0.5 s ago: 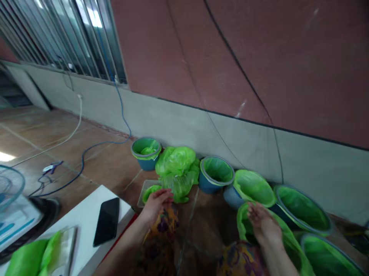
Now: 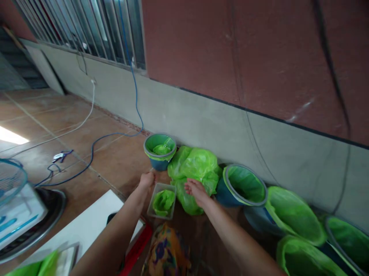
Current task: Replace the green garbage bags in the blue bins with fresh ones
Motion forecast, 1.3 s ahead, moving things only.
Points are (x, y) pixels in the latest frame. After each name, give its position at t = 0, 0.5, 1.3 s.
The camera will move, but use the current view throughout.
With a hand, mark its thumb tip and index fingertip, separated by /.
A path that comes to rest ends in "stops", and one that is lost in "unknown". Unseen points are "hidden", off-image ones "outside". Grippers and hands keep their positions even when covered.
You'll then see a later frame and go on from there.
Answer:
blue plastic bin: (160, 153) (161, 153) (211, 216)
grey bin rim ring: (160, 146) (161, 146) (221, 219)
used green drawstring garbage bag: (161, 147) (161, 149) (210, 210)
left hand: (156, 172)/(157, 174) (158, 155)/(157, 156) (192, 212)/(193, 211)
right hand: (187, 183)/(187, 181) (166, 155)/(166, 155) (232, 249)/(233, 256)

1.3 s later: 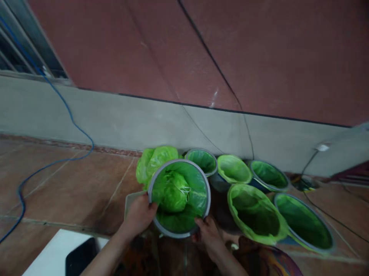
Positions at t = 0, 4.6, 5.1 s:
blue plastic bin: (179, 201) (198, 212) (198, 212)
grey bin rim ring: (179, 199) (256, 211) (256, 211)
used green drawstring garbage bag: (178, 196) (191, 206) (193, 204)
left hand: (153, 205)/(152, 204) (181, 209)/(182, 214) unknown
right hand: (192, 216)/(196, 220) (219, 219)/(219, 222) unknown

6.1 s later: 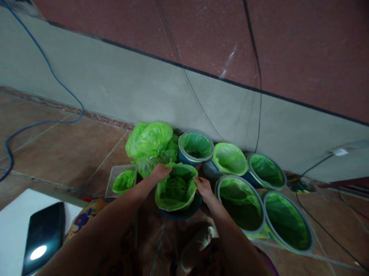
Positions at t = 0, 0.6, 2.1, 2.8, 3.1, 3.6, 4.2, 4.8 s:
used green drawstring garbage bag: (176, 188) (182, 185) (177, 191) (179, 186) (178, 188) (179, 184) (184, 191) (181, 194)
left hand: (171, 168)/(168, 174) (158, 161)/(149, 158) unknown
right hand: (194, 177)/(192, 181) (209, 187)/(210, 179) (188, 195)/(189, 189) (201, 193)/(204, 196) (203, 192)/(202, 195) (204, 189)/(203, 191) (209, 170)/(206, 167) (193, 176)/(190, 175)

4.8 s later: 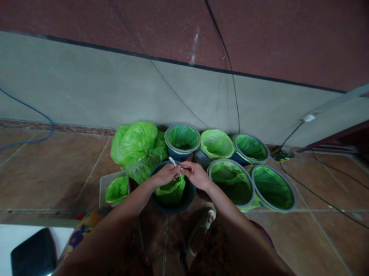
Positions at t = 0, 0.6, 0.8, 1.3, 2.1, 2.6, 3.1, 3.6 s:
left hand: (184, 166)/(179, 176) (181, 172)/(182, 170) (179, 175)/(185, 169) (180, 171)/(176, 173) (180, 170)/(180, 170) (181, 171)/(180, 177) (177, 166)/(177, 170) (176, 175)/(179, 175)
right hand: (180, 169)/(178, 169) (183, 176)/(181, 174) (181, 174)/(177, 171) (179, 171)/(176, 177) (185, 168)/(179, 167) (180, 171)/(178, 166) (186, 177)/(182, 178) (188, 178)/(182, 177)

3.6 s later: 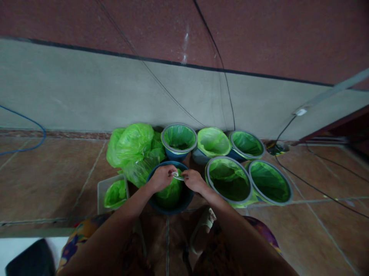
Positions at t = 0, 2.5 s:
left hand: (174, 176)/(177, 175) (174, 182)/(174, 164)

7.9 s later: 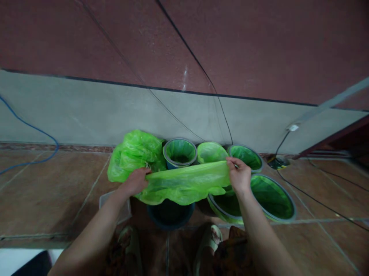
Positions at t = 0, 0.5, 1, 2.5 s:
fresh green garbage bag: (183, 184) (180, 178) (180, 184) (194, 186)
left hand: (149, 181)/(153, 179) (137, 154)/(137, 158) unknown
right hand: (228, 161)/(225, 159) (235, 162)/(233, 164) (191, 178)/(192, 167) (204, 163)/(203, 164)

